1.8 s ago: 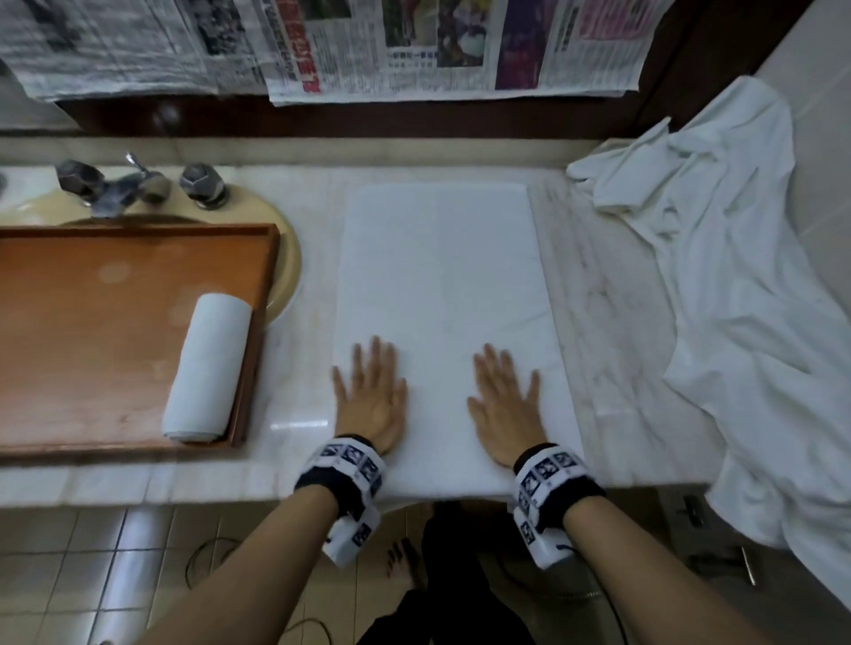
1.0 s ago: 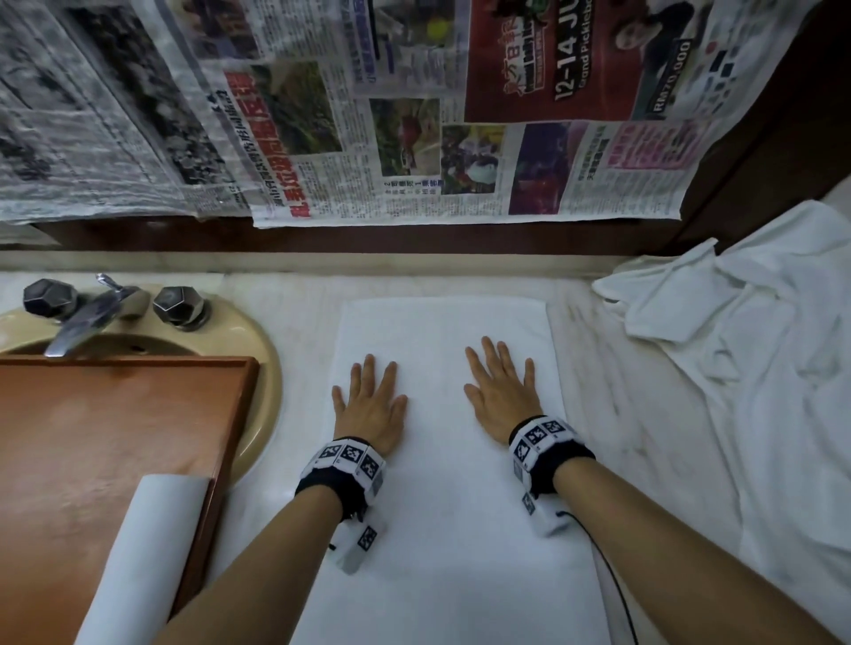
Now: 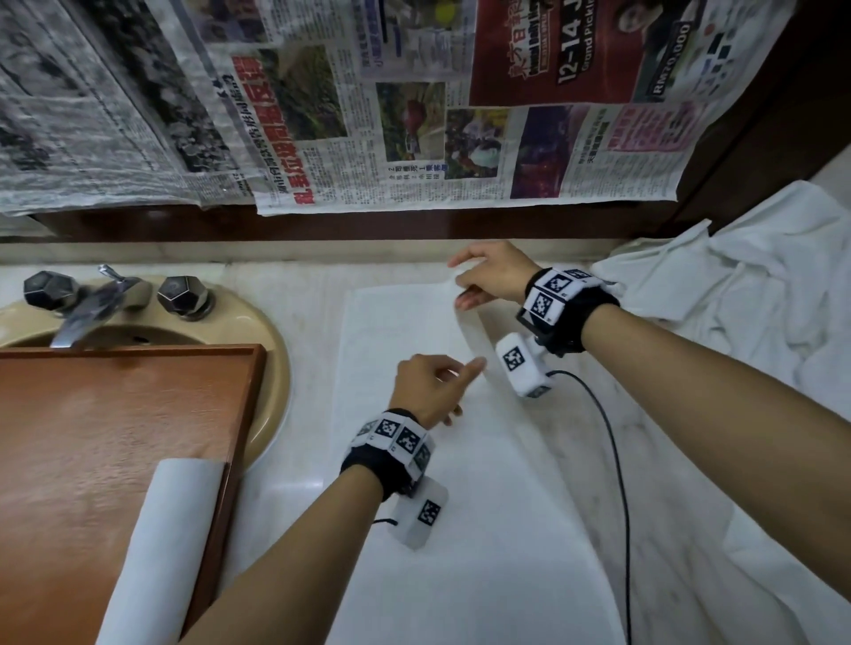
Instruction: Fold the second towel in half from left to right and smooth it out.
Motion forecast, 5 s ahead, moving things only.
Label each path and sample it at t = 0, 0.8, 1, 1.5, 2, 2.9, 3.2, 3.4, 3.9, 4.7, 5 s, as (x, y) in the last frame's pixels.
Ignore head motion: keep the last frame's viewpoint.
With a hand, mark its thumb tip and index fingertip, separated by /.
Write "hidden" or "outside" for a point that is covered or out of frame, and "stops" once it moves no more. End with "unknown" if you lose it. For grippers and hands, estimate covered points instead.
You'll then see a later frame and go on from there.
white hand towel: (459, 459) (425, 465) (407, 471) (398, 452) (399, 440) (399, 442) (394, 444) (394, 454) (390, 468) (385, 488) (383, 496)
left hand: (477, 359)/(461, 376) (438, 390)/(425, 410) (377, 397)/(369, 415) (338, 395)/(339, 408) (332, 382)/(332, 393) (335, 389)/(336, 403) (332, 388)/(330, 403) (332, 391)/(329, 405) (419, 586)/(441, 570) outside outside
right hand: (464, 283)/(455, 272) (436, 252)/(427, 255) (388, 259)/(387, 265) (387, 297)/(370, 288) (376, 284)/(372, 283) (357, 345)/(344, 310) (395, 347)/(395, 306) (425, 393)/(432, 350) (435, 539)/(434, 473) (441, 571)/(437, 500) (439, 577)/(438, 500)

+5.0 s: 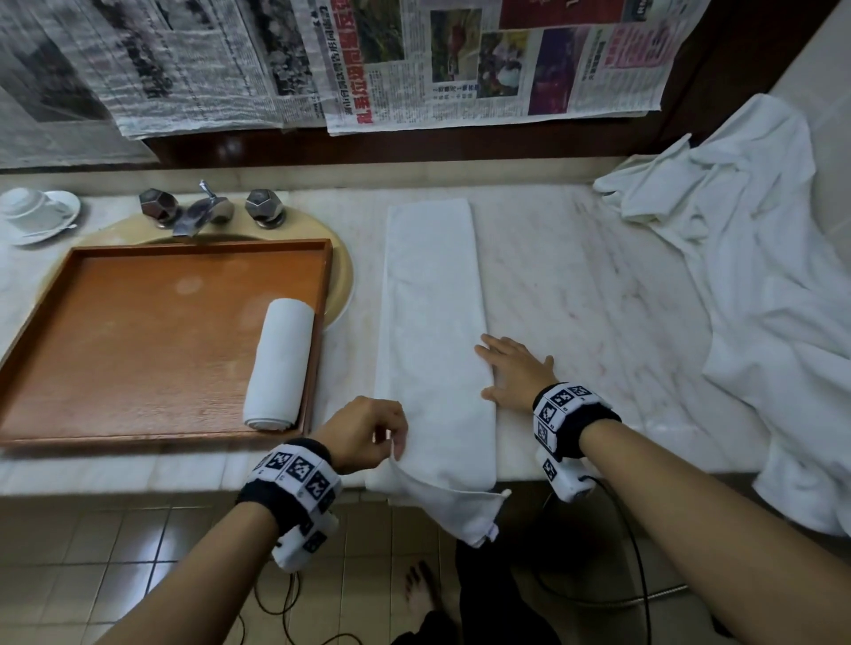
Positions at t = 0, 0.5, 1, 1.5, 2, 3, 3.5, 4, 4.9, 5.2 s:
white hand towel: (433, 346) (431, 347) (431, 350) (429, 354) (429, 353) (429, 340) (427, 335) (424, 328) (429, 318) (433, 318)
left hand: (387, 445)/(400, 457) (394, 474)/(374, 440) (387, 470)/(379, 480) (381, 468)/(374, 479) (383, 447)/(377, 463) (382, 373)/(360, 368) (384, 333)/(364, 332) (371, 315)/(360, 309) (414, 249)/(390, 236) (421, 253)/(407, 233)
right hand: (482, 393)/(478, 345) (469, 427)/(478, 347) (477, 442)/(497, 452) (483, 443)/(493, 449) (474, 430)/(490, 436) (468, 366)/(469, 331) (464, 329)/(460, 302) (463, 303)/(461, 282) (463, 314)/(460, 298) (473, 312)/(468, 296)

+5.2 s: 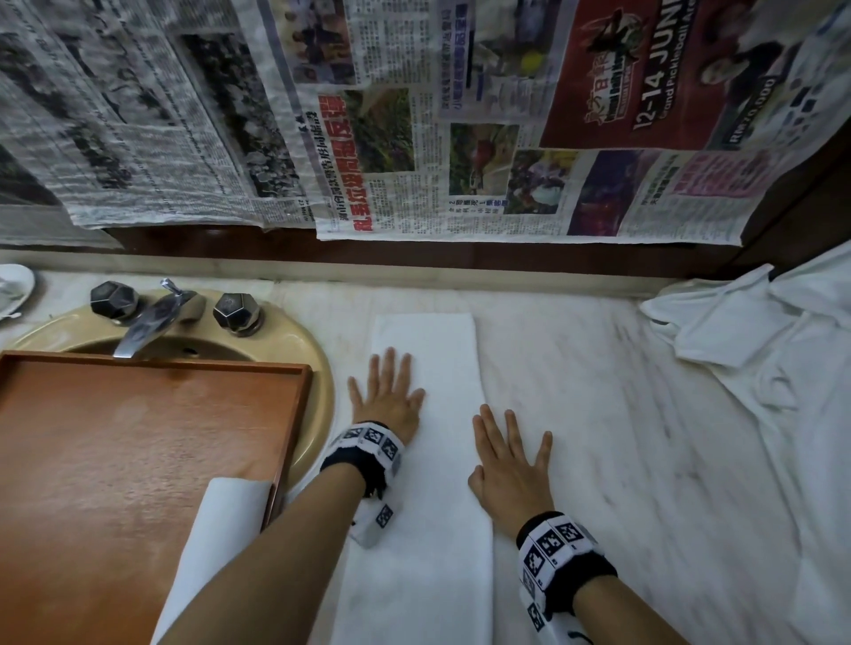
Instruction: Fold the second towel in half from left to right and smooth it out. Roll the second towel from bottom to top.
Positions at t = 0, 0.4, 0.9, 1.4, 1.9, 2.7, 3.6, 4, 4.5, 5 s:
white hand towel: (428, 479) (461, 454) (458, 457) (452, 493) (453, 507) (455, 499) (454, 501) (453, 489) (451, 475) (449, 474)
left hand: (420, 389)/(406, 357) (454, 430)/(448, 390) (451, 443)/(445, 403) (386, 481)/(371, 441) (434, 611)/(428, 546) (382, 605)/(376, 583) (383, 603)/(372, 603) (468, 513)/(456, 462) (421, 426)/(404, 389) (439, 460)/(431, 416)
right hand: (480, 482)/(476, 444) (505, 427)/(506, 384) (486, 448)/(494, 405) (524, 490)/(545, 452) (457, 627)/(467, 556) (392, 542)/(385, 546) (389, 524)/(376, 499) (476, 506)/(487, 454) (471, 448)/(485, 404) (463, 471)/(467, 423)

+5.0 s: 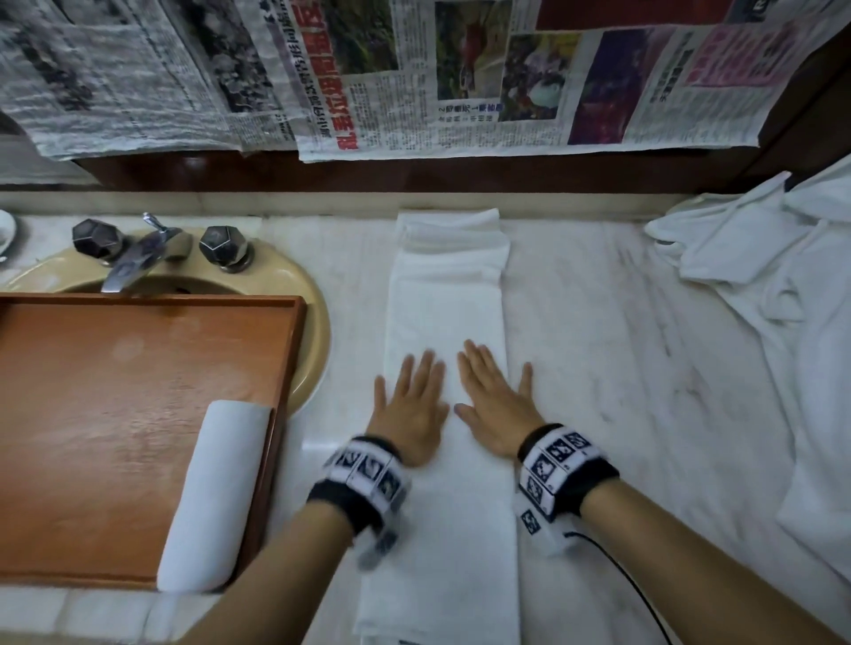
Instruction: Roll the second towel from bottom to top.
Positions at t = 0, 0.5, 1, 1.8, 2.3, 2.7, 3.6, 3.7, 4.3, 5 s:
white hand towel: (447, 399) (446, 429) (444, 445) (439, 435) (442, 440) (443, 447) (443, 424) (443, 422) (444, 424) (439, 392)
left hand: (435, 383)/(427, 342) (381, 493)/(363, 448) (407, 585)/(395, 512) (344, 590)/(353, 594) (364, 607)/(364, 597) (346, 609)/(362, 619) (400, 517)/(363, 479) (428, 492)/(398, 446) (398, 445)/(366, 411) (419, 378)/(405, 338)
right hand: (461, 393)/(464, 349) (492, 497)/(517, 447) (469, 597)/(482, 515) (452, 602)/(452, 602) (473, 641)/(464, 638) outside/(475, 642) (487, 534)/(515, 484) (480, 506)/(501, 450) (467, 463)/(478, 410) (464, 385)/(476, 342)

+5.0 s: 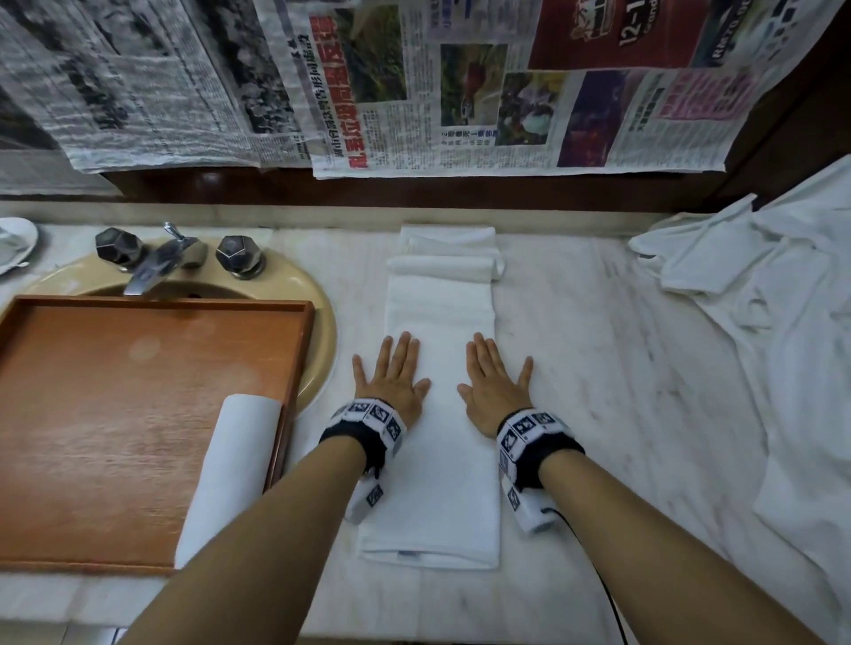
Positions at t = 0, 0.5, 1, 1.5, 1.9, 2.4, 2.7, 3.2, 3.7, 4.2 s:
white hand towel: (439, 392) (438, 399) (435, 419) (435, 430) (437, 427) stops
left hand: (421, 378)/(408, 342) (430, 487)/(425, 438) (388, 547)/(384, 506) (382, 575)/(384, 560) (380, 547)/(384, 543) (379, 566)/(390, 561) (391, 563)/(393, 545) (386, 560)/(388, 544) (376, 544)/(392, 540) (384, 590)/(385, 579)
right hand: (463, 385)/(474, 346) (441, 497)/(455, 443) (451, 566)/(453, 525) (484, 569)/(481, 562) (502, 560)/(490, 564) (491, 612)/(485, 609) (486, 620)/(483, 608) (490, 563)/(484, 554) (489, 616)/(483, 607) (498, 593)/(481, 576)

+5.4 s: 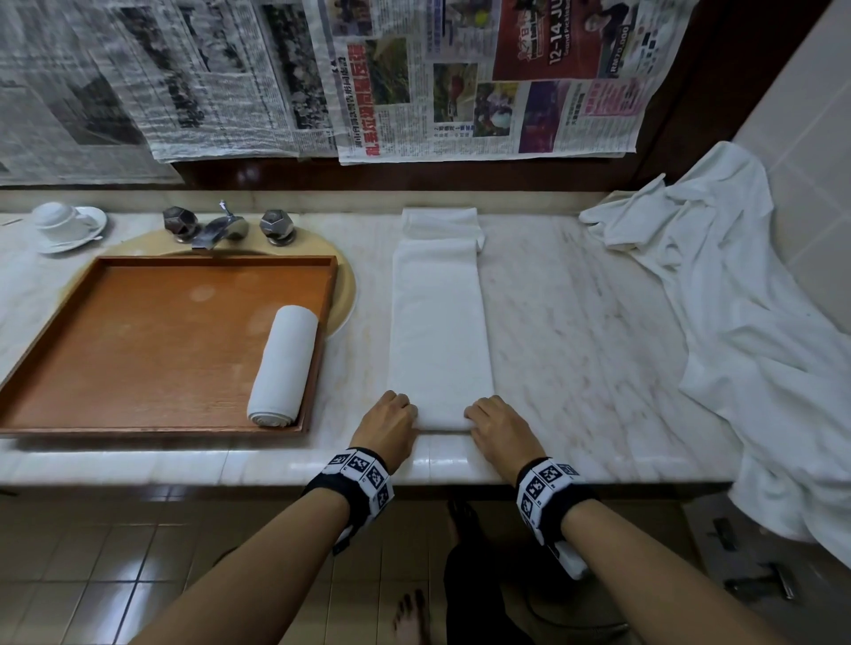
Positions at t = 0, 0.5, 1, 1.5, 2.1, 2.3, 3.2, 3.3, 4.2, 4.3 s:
left hand: (409, 437)/(407, 428) (410, 419)/(407, 410) (405, 413)/(419, 411) (400, 442)/(408, 426) (415, 405)/(421, 403) (423, 401)/(428, 401) (418, 455)/(437, 442) (417, 447)/(434, 437) (433, 429)/(444, 421) (430, 423)/(446, 412)
right hand: (482, 453)/(471, 437) (477, 423)/(473, 417) (473, 442)/(467, 435) (488, 443)/(462, 425) (457, 451)/(447, 436) (456, 454)/(445, 426) (467, 425)/(450, 412) (467, 435)/(454, 408) (467, 443)/(461, 411) (466, 436)/(460, 409)

